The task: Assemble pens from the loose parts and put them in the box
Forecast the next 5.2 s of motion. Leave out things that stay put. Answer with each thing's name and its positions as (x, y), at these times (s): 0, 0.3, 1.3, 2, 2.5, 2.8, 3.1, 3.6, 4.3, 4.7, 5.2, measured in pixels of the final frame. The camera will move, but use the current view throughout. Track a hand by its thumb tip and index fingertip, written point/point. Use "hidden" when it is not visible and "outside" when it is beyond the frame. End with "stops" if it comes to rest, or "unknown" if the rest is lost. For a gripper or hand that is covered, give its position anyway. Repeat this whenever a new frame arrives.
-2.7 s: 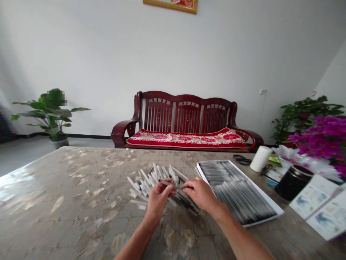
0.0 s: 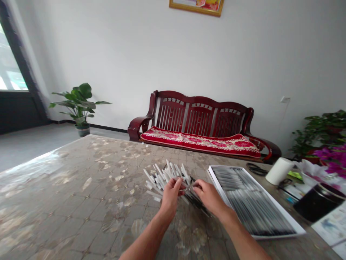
translucent pen barrel: (179, 186) (175, 182) (175, 183) (172, 181) (174, 180) (174, 176) (174, 178) (180, 182) (183, 184) stops
left hand: (183, 178)/(183, 183) (179, 175)/(178, 181) (176, 175)/(175, 180) (174, 177)/(174, 179) (177, 179)/(178, 180) (174, 176)/(175, 177) (176, 176)/(176, 178) (182, 179)/(181, 183) (184, 183)/(183, 185) (185, 183)/(183, 185) (188, 183)/(185, 186)
right hand: (194, 190)/(192, 189) (206, 196)/(205, 196) (204, 194)/(197, 190) (198, 177)/(198, 178) (196, 179)/(196, 180) (196, 183)/(194, 177) (194, 183)/(192, 181) (196, 189)/(194, 188) (194, 190)/(193, 189) (194, 188)/(192, 188) (196, 186)/(193, 192)

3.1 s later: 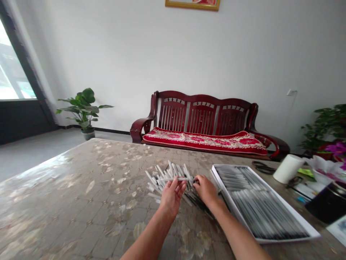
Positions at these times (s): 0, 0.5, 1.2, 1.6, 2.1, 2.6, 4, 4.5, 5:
translucent pen barrel: (176, 179) (182, 184) (185, 186) (184, 186) (186, 186) (186, 187) (193, 207) (174, 181) (174, 180)
left hand: (178, 177)/(178, 179) (184, 181)/(183, 184) (186, 184)/(186, 186) (187, 184)/(185, 186) (190, 184)/(187, 188) (192, 185)/(189, 189) (199, 195)/(199, 210) (176, 175)/(176, 179) (174, 174)/(174, 178)
right hand: (197, 183)/(195, 181) (199, 190)/(197, 189) (197, 191)/(196, 190) (196, 189)/(195, 189) (198, 187)/(195, 193) (198, 189)/(196, 194) (201, 183)/(203, 195) (201, 181)/(196, 179) (196, 181)/(192, 178)

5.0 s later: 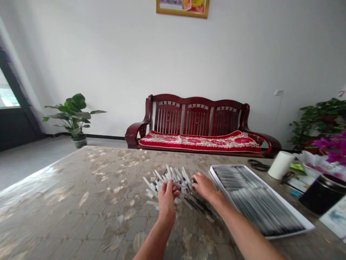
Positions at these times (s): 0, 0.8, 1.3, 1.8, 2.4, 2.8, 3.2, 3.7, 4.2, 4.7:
translucent pen barrel: (174, 184) (183, 186) (186, 189) (189, 189) (188, 189) (188, 189) (187, 189) (188, 189) (192, 186) (207, 175)
clear pen cap: (194, 181) (195, 188) (193, 192) hidden hidden hidden hidden hidden hidden hidden
left hand: (173, 178)/(173, 183) (181, 182)/(179, 185) (186, 184)/(183, 186) (185, 185)/(183, 186) (186, 185)/(184, 186) (188, 186)/(186, 187) (185, 184)/(183, 186) (188, 185)/(185, 187) (184, 184)/(182, 183) (193, 190)/(189, 183)
right hand: (196, 184)/(191, 181) (193, 190)/(192, 187) (195, 193)/(195, 196) (196, 190)/(195, 196) (196, 185)/(196, 198) (196, 185)/(197, 200) (194, 190)/(192, 194) (195, 187)/(195, 200) (196, 187)/(195, 184) (220, 169)/(217, 170)

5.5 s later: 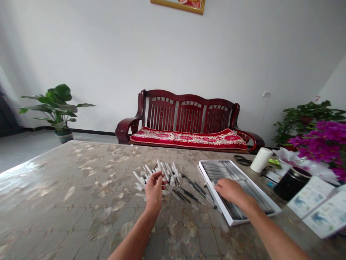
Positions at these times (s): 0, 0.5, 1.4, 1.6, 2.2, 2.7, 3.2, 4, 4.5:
translucent pen barrel: hidden hidden hidden hidden (165, 181) (161, 179) (171, 183) (157, 177) (162, 178)
left hand: (163, 174)/(162, 173) (176, 182)/(177, 188) (168, 180)/(170, 179) (167, 180)/(169, 178) (170, 175)/(170, 179) (159, 171)/(160, 175) (176, 178)/(175, 182) (161, 175)/(160, 176) (166, 176)/(165, 179)
right hand: (215, 185)/(218, 192) (196, 199)/(194, 197) (181, 170)/(182, 171) (177, 173)/(180, 175) (180, 179)/(178, 182) (183, 184)/(179, 186) (182, 183)/(178, 177) (207, 183)/(204, 186) (208, 184)/(205, 188)

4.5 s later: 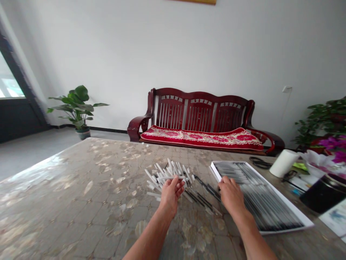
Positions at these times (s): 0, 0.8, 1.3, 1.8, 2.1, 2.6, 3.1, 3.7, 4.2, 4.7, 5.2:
translucent pen barrel: (174, 178) (178, 180) (180, 181) (180, 183) (180, 183) (183, 185) (185, 186) (186, 185) (185, 185) (186, 184) (192, 183)
thin black pen refill: (218, 189) (196, 182) (195, 182) hidden hidden hidden hidden hidden hidden hidden hidden
left hand: (178, 176)/(177, 179) (187, 178)/(184, 180) (189, 180)/(186, 181) (189, 180)/(187, 182) (190, 180)/(187, 182) (192, 182)/(188, 183) (193, 182)/(190, 184) (193, 183)/(191, 185) (193, 183)/(190, 185) (194, 184)/(191, 185) (196, 184)/(197, 189)
right hand: (223, 187)/(219, 191) (197, 183)/(197, 181) (196, 184)/(197, 182) (198, 184)/(196, 183) (197, 184)/(195, 183) (198, 182)/(196, 189) (199, 182)/(197, 192) (199, 184)/(198, 195) (198, 184)/(197, 193) (198, 183)/(198, 194) (204, 181)/(210, 192)

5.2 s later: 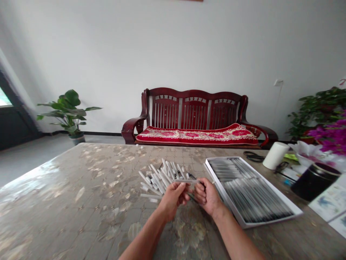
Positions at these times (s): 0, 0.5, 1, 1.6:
translucent pen barrel: (184, 181) (183, 189) (165, 179) (165, 180)
left hand: (188, 182)/(190, 187) (184, 181)/(184, 185) (168, 173)/(167, 177) (170, 173)/(169, 177)
right hand: (197, 179)/(203, 189) (196, 179)/(195, 184) (197, 186)/(191, 183) (192, 179)/(189, 177)

